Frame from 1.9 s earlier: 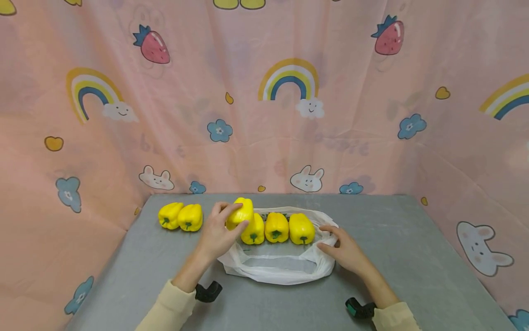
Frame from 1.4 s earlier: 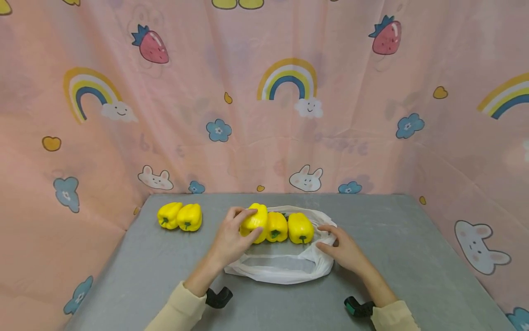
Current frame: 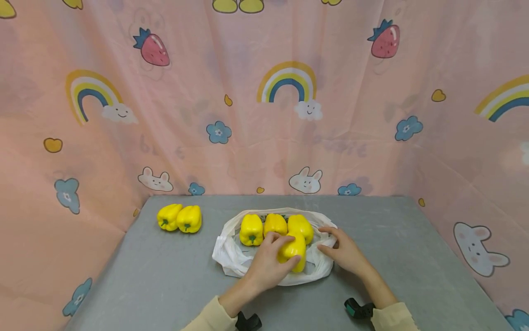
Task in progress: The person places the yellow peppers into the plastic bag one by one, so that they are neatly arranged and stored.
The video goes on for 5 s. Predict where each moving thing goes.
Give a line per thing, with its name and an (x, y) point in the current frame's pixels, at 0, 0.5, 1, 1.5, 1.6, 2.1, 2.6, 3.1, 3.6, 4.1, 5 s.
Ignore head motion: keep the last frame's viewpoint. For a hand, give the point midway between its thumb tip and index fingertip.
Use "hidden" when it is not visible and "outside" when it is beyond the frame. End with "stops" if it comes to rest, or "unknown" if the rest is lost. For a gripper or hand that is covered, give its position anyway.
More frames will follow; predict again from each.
yellow bell pepper: (293, 251) (298, 257) (300, 260) stops
left hand: (305, 247) (309, 251) (307, 249) (309, 247) (310, 248) (307, 248) (292, 240) (270, 230) (243, 217) (216, 209) (193, 209)

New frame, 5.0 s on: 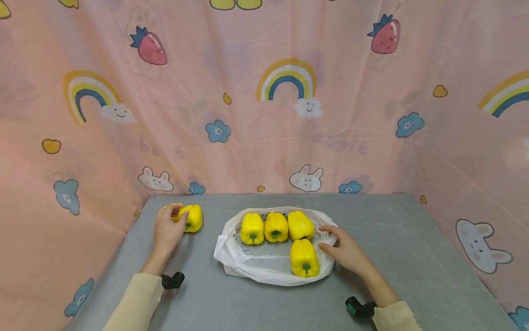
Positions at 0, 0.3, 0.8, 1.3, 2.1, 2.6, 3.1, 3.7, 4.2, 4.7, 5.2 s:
yellow bell pepper: (191, 218) (191, 218) (194, 218) (195, 219) (199, 217) (207, 213) (218, 211) (236, 216) (251, 228) (258, 239) (264, 248)
left hand: (193, 209) (195, 210) (202, 213) (204, 214) (208, 212) (217, 208) (228, 208) (247, 214) (262, 225) (269, 234) (275, 243)

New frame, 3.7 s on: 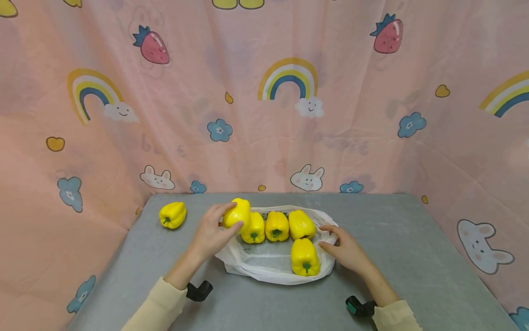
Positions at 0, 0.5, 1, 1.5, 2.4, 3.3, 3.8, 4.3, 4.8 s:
yellow bell pepper: (237, 215) (252, 227) (259, 238) (265, 247) (277, 256) stops
left hand: (248, 213) (263, 224) (270, 233) (276, 242) (284, 248) (287, 247) (272, 238) (255, 228) (235, 220)

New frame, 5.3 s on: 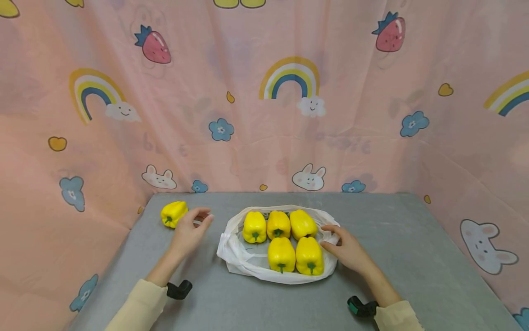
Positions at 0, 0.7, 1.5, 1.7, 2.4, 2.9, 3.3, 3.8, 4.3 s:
left hand: (222, 214) (200, 206) (180, 203) (178, 205) (178, 208) (183, 208) (184, 210) (185, 211) (193, 210)

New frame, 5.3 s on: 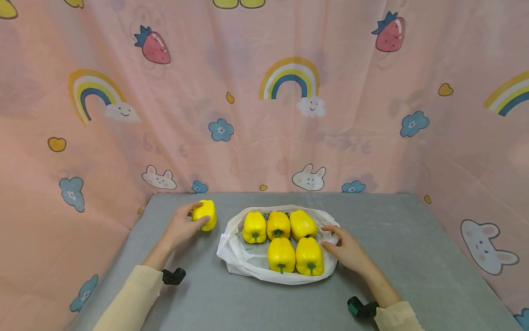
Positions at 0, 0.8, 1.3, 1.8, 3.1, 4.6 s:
yellow bell pepper: (205, 215) (215, 212) (223, 212) (231, 219) (248, 246) (253, 255)
left hand: (213, 210) (224, 208) (232, 208) (241, 215) (259, 240) (264, 246)

